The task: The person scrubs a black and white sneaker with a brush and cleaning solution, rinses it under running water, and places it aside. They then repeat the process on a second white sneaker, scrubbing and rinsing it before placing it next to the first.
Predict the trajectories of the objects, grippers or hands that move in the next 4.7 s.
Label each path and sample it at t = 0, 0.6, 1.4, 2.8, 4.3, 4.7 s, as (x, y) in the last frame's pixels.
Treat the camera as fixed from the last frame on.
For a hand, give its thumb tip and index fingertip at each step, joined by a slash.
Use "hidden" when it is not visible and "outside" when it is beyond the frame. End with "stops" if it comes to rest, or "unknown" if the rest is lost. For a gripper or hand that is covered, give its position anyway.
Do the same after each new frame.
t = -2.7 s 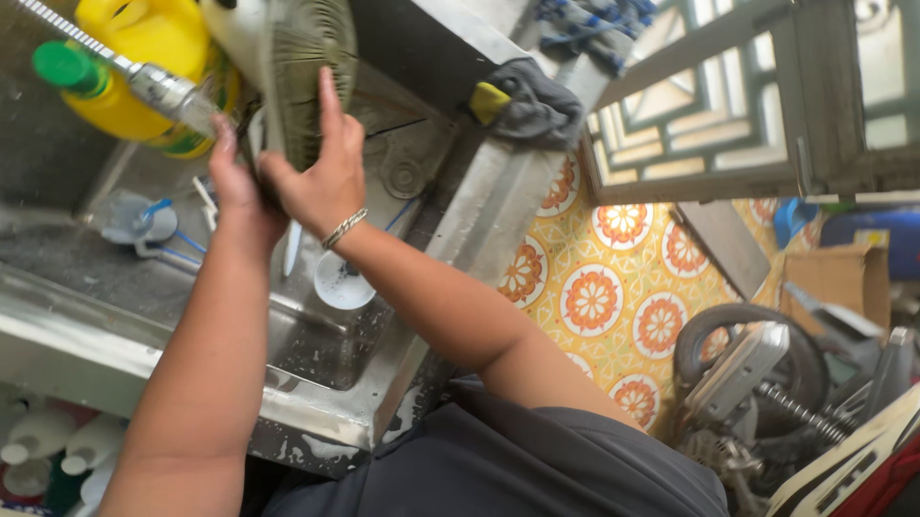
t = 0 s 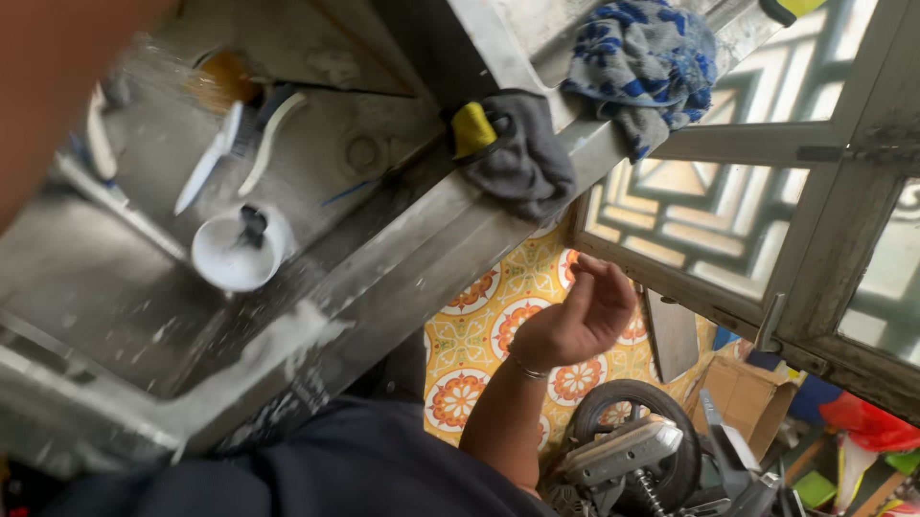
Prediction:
cream scrub brush with black bristles: (101, 132) (101, 132) (154, 52) (167, 83) (170, 142) (152, 172)
left hand: (173, 96)/(144, 40) outside outside outside outside outside
right hand: (585, 269)/(607, 260) (61, 166)/(59, 140) (181, 49)/(188, 62) (128, 14)/(130, 22) (137, 71)/(146, 73) (173, 189)/(162, 145)

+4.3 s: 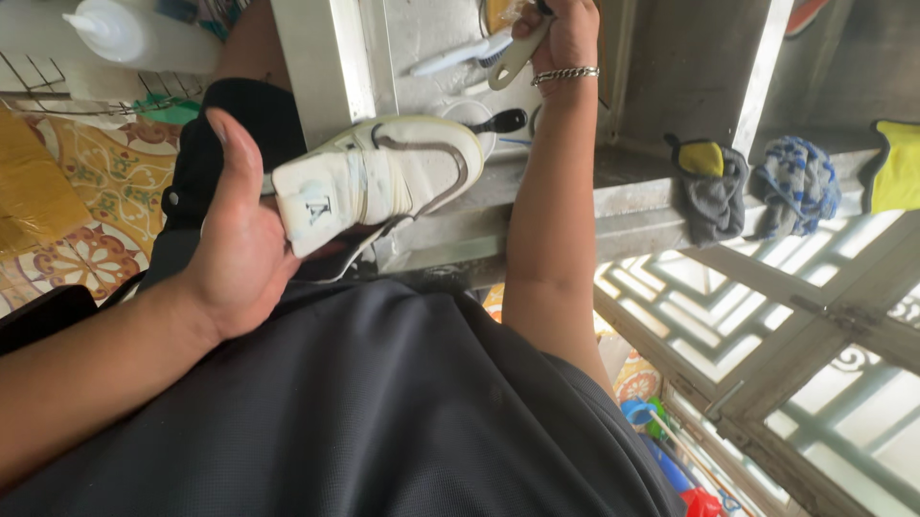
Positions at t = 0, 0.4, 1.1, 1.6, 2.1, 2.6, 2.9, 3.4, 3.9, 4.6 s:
white sneaker with LV logo strap: (374, 184) (364, 179) (385, 186) (373, 185) (390, 187) (390, 175) (392, 166) (388, 155) (391, 147) (403, 172)
cream scrub brush with black bristles: (523, 43) (578, 62) (564, 182) (458, 172) (563, 180) (510, 179) (484, 157) (578, 74) (548, 123) (492, 214)
left hand: (222, 116)/(368, 146) (315, 172)/(367, 162) (381, 216)/(401, 227) (392, 226)/(395, 250) (381, 214)/(396, 229) (367, 176)/(410, 155) (370, 172)/(409, 155) (363, 164)/(405, 153) (350, 141)/(398, 137) (371, 216)/(434, 159)
right hand: outside (557, 79)/(582, 50) (540, 186)/(554, 171) (463, 198)/(470, 167) (543, 193)/(555, 169) (507, 206)/(513, 176) (504, 186)/(505, 155) (567, 76)/(584, 73) (541, 42)/(550, 55) (491, 225)/(512, 204)

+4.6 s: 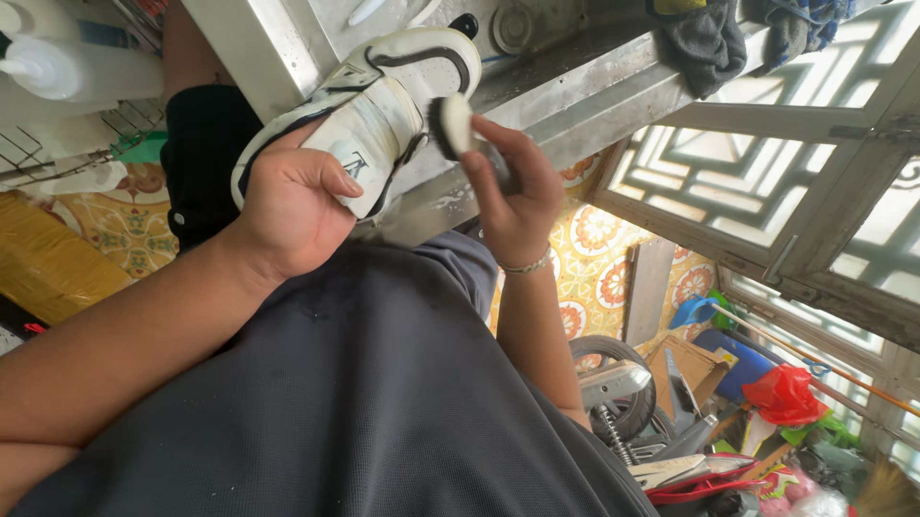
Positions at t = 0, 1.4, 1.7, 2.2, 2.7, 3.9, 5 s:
white sneaker with LV logo strap: (362, 122) (384, 105) (385, 114) (385, 117) (383, 126) outside outside
cream scrub brush with black bristles: (467, 136) (363, 184) (370, 205) (371, 192) (431, 130) outside outside
left hand: (346, 177)/(389, 99) (316, 80)/(411, 85) (317, 82)/(414, 91) (316, 83)/(418, 96) (334, 86)/(425, 99) outside outside
right hand: (470, 150)/(485, 120) (385, 198)/(399, 176) (394, 204)/(400, 185) (394, 207)/(403, 185) (417, 160)/(424, 157) outside outside

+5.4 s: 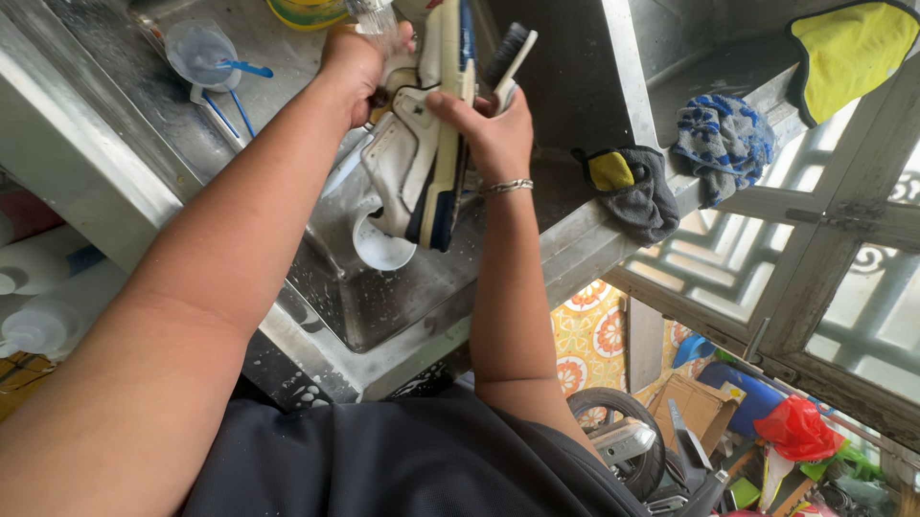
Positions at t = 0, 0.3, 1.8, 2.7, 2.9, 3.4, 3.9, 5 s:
white sneaker with LV logo strap: (424, 129) (420, 133) (298, 329) (344, 376) (354, 369) (344, 402) (358, 382) (365, 382)
cream scrub brush with black bristles: (507, 65) (512, 64) (436, 181) (312, 413) (326, 408) (379, 363) (346, 429) (411, 386)
left hand: (414, 24)/(406, 30) (386, 18)/(367, 24) (273, 420)/(284, 330) (332, 457)/(325, 374) (341, 452)/(326, 391) (347, 462)/(335, 395) (355, 466)/(339, 391) (323, 424)/(367, 349)
right hand: (439, 94)/(474, 83) (433, 86)/(471, 81) (433, 201)/(448, 178) (336, 409)/(347, 397) (343, 420)/(349, 405) (369, 387)/(384, 367) (366, 424)/(373, 413) (407, 407)/(419, 412)

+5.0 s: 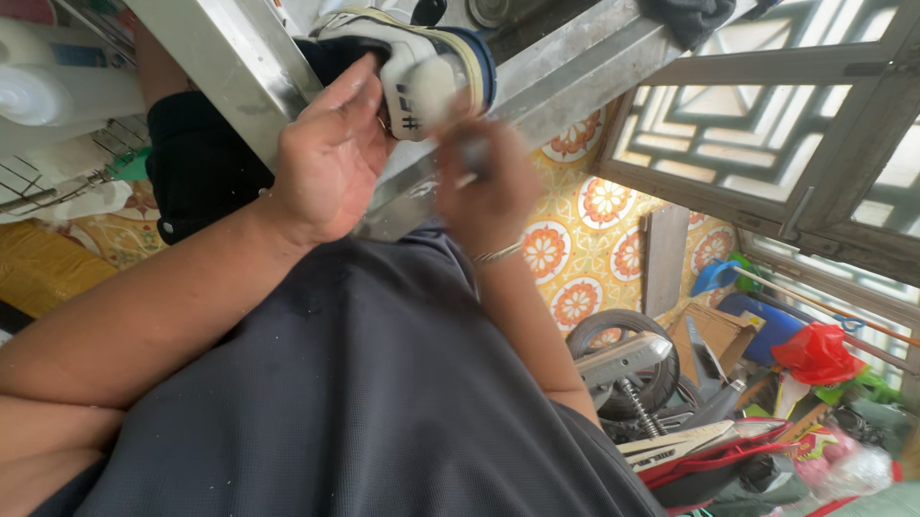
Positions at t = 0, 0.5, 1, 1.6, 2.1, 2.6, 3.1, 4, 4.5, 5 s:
white sneaker with LV logo strap: (402, 72) (396, 61) outside outside (212, 20) (253, 66) (342, 121) (371, 162) (373, 158) (379, 163)
cream scrub brush with black bristles: (446, 112) (490, 97) outside outside outside (428, 131) (431, 95) (403, 185) (394, 195) (436, 150)
left hand: (361, 92)/(404, 53) (354, 74)/(388, 64) (334, 60)/(300, 10) (268, 160)/(233, 130) (130, 77)/(147, 55) outside (319, 43)/(335, 88) (370, 99)/(367, 139) (373, 93)/(395, 116) (379, 100)/(391, 136)
right hand: (440, 145)/(453, 142) (458, 113)/(481, 114) outside outside outside (370, 183)/(403, 118) (448, 116)/(457, 80) (426, 168)/(438, 151) (423, 183)/(426, 168) (430, 184)/(432, 162)

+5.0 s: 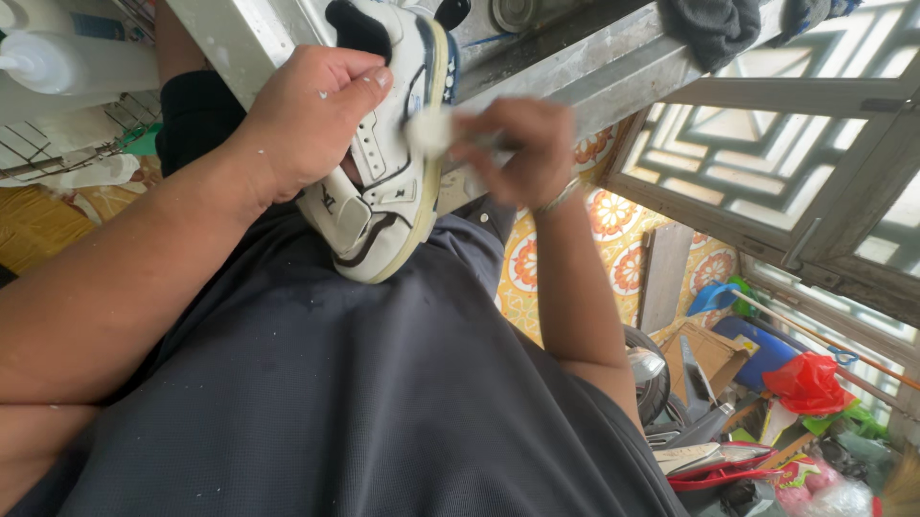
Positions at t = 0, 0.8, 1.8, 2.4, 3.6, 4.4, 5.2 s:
white sneaker with LV logo strap: (385, 144) (388, 148) (394, 141) (387, 140) outside (391, 47) (392, 14)
cream scrub brush with black bristles: (446, 135) (449, 151) (442, 130) (487, 22) outside (394, 32) (506, 10)
left hand: (390, 77)/(399, 116) (395, 85)/(383, 127) (391, 80)/(408, 113) (375, 72)/(402, 84) (381, 36)/outside (411, 99)/(415, 46) (418, 70)/outside
right hand: (436, 170)/(440, 147) (437, 185)/(444, 161) (435, 159)/(446, 144) (479, 48)/(499, 46) outside (436, 19)/outside (496, 35)/(511, 25)

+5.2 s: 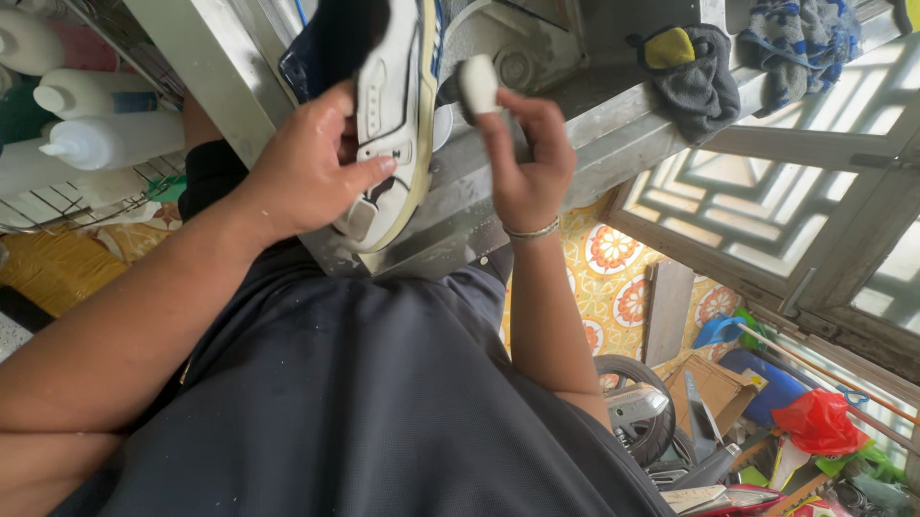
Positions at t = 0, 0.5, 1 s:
white sneaker with LV logo strap: (377, 115) (532, 31) (573, 15)
cream scrub brush with black bristles: (486, 98) (607, 45) (640, 26)
left hand: (401, 162)/(405, 91) outside unknown
right hand: (477, 121)/(491, 110) (554, 73)/(544, 41) (644, 46)/outside

